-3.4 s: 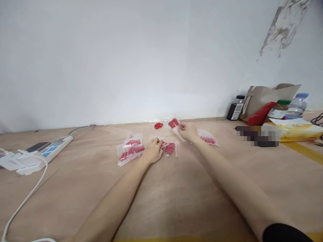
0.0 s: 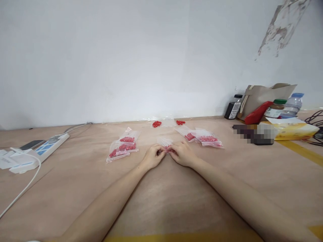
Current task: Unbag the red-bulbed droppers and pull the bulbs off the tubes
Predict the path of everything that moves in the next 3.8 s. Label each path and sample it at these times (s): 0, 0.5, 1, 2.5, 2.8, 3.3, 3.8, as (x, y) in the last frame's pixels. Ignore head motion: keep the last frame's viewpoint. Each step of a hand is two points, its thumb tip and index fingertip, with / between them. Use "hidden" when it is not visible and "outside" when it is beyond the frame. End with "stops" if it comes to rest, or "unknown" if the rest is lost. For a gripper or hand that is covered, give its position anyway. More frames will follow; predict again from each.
clear zip bag for droppers: (166, 146) (164, 144) (165, 144) (164, 157) (167, 155) (165, 156) (165, 157)
left hand: (167, 151)/(167, 154) (166, 148)/(159, 144) (165, 152)/(161, 142) (152, 143)/(153, 142) (161, 161)/(166, 152) (159, 165)/(163, 153) (157, 164)/(161, 155)
right hand: (170, 152)/(169, 152) (168, 150)/(167, 152) (171, 143)/(171, 144) (174, 159)/(172, 153) (174, 157)/(169, 149) (173, 159)/(170, 155) (174, 158)/(173, 155)

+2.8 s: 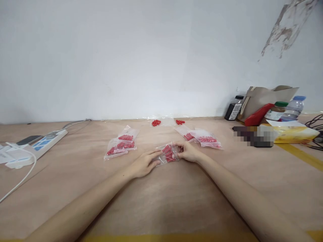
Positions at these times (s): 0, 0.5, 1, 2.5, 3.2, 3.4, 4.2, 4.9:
clear zip bag for droppers: (166, 155) (163, 156) (163, 156) (153, 154) (151, 154) (152, 155) (155, 158) (154, 155)
bunch of red-bulbed droppers: hidden hidden (172, 150) (175, 141) stops
bunch of red-bulbed droppers: hidden hidden (156, 158) (156, 158) (156, 158) (156, 158) (161, 160) (172, 140)
left hand: (159, 161)/(165, 152) (157, 165)/(162, 153) (155, 163)/(159, 154) (147, 160)/(153, 155) (147, 159)/(155, 150) (151, 161)/(156, 151) stops
right hand: (173, 157)/(168, 148) (171, 159)/(168, 154) (173, 158)/(171, 155) (176, 147)/(170, 146) (166, 154)/(163, 156) (161, 160)/(160, 160) (165, 165)/(164, 163) (177, 137)/(177, 136)

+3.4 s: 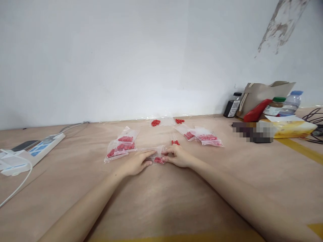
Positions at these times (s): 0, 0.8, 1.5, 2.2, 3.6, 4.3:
clear zip bag for droppers: (153, 155) (156, 158) (156, 155) (153, 156) (163, 146) (166, 141)
bunch of red-bulbed droppers: (158, 160) (163, 160) (173, 139) (180, 140) hidden hidden
left hand: (152, 162)/(157, 151) (154, 164)/(155, 149) (154, 163)/(155, 150) (145, 152)/(143, 150) (158, 155)/(155, 147) (131, 146)/(131, 138)
right hand: (163, 160)/(162, 160) (166, 165)/(166, 163) (178, 136)/(177, 135) (180, 142)/(177, 142) (177, 136)/(178, 142) (176, 138)/(176, 138)

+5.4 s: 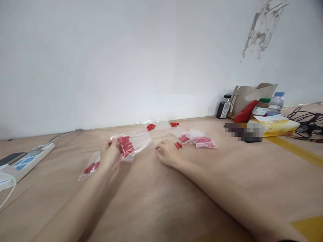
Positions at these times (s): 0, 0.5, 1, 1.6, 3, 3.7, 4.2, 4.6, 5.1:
clear zip bag for droppers: hidden (153, 152) (156, 156) (157, 157) (155, 171) (158, 169) (160, 170) stops
bunch of red-bulbed droppers: hidden hidden hidden hidden hidden hidden (166, 167) (170, 166) (181, 157)
right hand: (156, 151)/(155, 151) (172, 156)/(169, 149) (169, 161)/(170, 163) (167, 164)/(163, 166) (170, 162)/(166, 162) (164, 174)/(163, 171) (166, 175)/(161, 171) (172, 175)/(168, 170) (186, 156)/(183, 153)

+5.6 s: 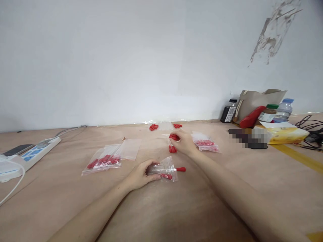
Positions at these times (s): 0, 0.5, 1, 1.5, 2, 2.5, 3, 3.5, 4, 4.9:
clear zip bag for droppers: (163, 171) (160, 174) (160, 174) (160, 174) (162, 172) (162, 171) (164, 172) (162, 172) (159, 174) (162, 148)
bunch of red-bulbed droppers: (172, 137) (162, 145) (166, 146) stops
bunch of red-bulbed droppers: (171, 173) (171, 173) (171, 173) (171, 173) (173, 172) (169, 171) (180, 161) (190, 133) (177, 146) (181, 146)
left hand: (160, 177)/(160, 164) (162, 139)/(162, 144) (169, 140)/(168, 143) (165, 143)/(165, 141) (164, 176)/(169, 169) (164, 177)/(168, 167) (163, 176)/(168, 166) (163, 176)/(168, 169) (149, 173)/(148, 160) (143, 146)/(136, 140)
right hand: (173, 139)/(171, 137) (162, 149)/(164, 147) (186, 150)/(181, 147) (186, 151)/(181, 146) (183, 173)/(181, 171) (172, 177)/(171, 172) (183, 162)/(184, 157) (190, 135)/(188, 132) (177, 150)/(172, 147) (170, 156)/(172, 155)

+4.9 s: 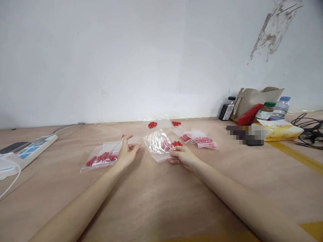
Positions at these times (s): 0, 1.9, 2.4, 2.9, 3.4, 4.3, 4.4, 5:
clear zip bag for droppers: (160, 145) (127, 142) stops
clear zip bag for droppers: (108, 155) (131, 146) (151, 160) (153, 157) stops
left hand: (142, 143)/(135, 137) (126, 136)/(126, 139) (149, 156)/(138, 141) (164, 167)/(162, 163) (160, 163)/(159, 164) (162, 165)/(158, 165) (162, 162)/(159, 164) (161, 161)/(162, 164)
right hand: (168, 152)/(171, 152) (163, 161)/(165, 158) (163, 165)/(159, 161) (163, 161)/(161, 161) (168, 159)/(164, 158) (165, 161)/(163, 162) stops

